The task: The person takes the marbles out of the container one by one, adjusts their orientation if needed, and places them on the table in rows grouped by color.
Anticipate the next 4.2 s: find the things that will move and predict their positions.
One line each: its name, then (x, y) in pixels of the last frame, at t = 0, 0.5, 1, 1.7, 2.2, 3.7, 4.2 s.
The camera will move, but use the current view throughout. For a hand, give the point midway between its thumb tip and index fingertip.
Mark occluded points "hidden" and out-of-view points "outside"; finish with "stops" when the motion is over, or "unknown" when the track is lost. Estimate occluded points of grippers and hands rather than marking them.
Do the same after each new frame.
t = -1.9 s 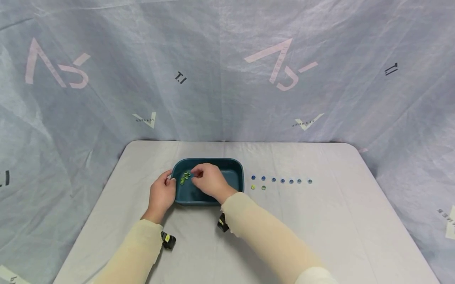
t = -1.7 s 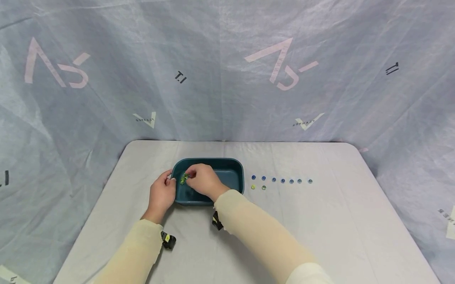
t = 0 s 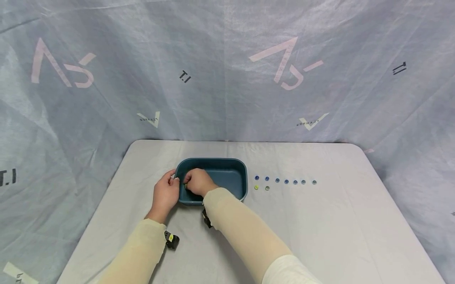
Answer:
green glass marble: (186, 186) (189, 184) (203, 181) (224, 176) (249, 178) (280, 187) (279, 188)
right hand: (187, 185) (190, 184) (204, 180) (224, 177) (248, 179) (280, 189) (280, 189)

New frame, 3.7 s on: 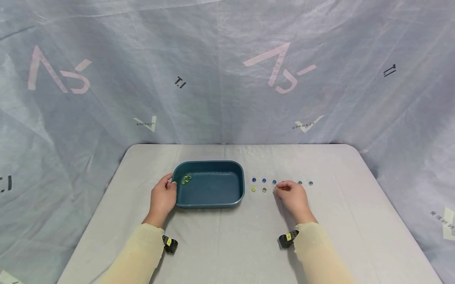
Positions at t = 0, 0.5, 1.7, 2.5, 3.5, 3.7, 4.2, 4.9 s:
right hand: (277, 190) (276, 190) (276, 191) (277, 191) (224, 176) (211, 177) (196, 173) (187, 178)

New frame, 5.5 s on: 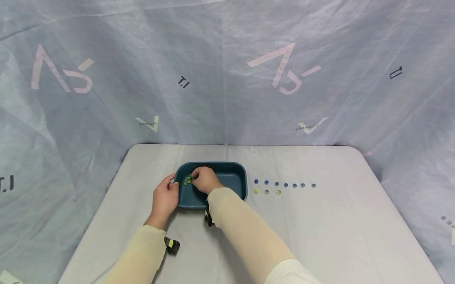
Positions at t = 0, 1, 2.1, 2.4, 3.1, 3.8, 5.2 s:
green glass marble: (192, 178) (192, 179) (218, 174) (233, 175) (269, 180) (289, 184) (288, 192)
right hand: (192, 180) (192, 181) (217, 175) (232, 176) (270, 180) (291, 185) (289, 194)

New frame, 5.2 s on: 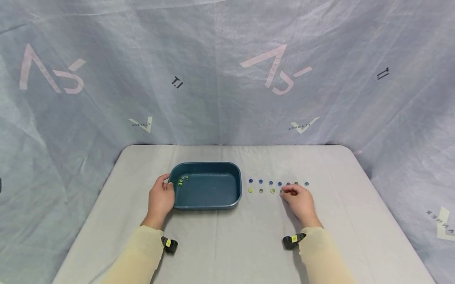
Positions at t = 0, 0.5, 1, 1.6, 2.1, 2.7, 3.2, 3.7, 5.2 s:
right hand: (283, 193) (282, 192) (282, 192) (283, 192) (283, 188) (243, 175) (209, 177) (191, 173) (187, 183)

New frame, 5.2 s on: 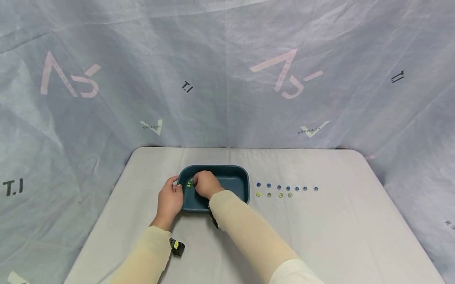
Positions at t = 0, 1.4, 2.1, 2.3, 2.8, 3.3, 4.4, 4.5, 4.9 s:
green glass marble: (193, 182) (204, 185) (218, 189) (228, 191) (253, 198) (280, 198) (300, 195) stops
right hand: (195, 186) (203, 185) (218, 190) (228, 192) (254, 198) (281, 199) (302, 195) stops

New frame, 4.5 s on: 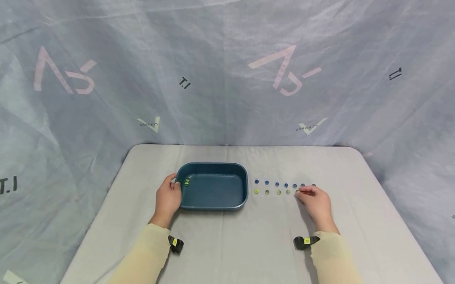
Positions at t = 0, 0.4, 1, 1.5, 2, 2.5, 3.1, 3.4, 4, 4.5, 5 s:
right hand: (299, 193) (297, 193) (298, 193) (298, 193) (300, 191) (295, 185) (251, 178) (231, 181) (199, 185) (191, 185) (186, 184)

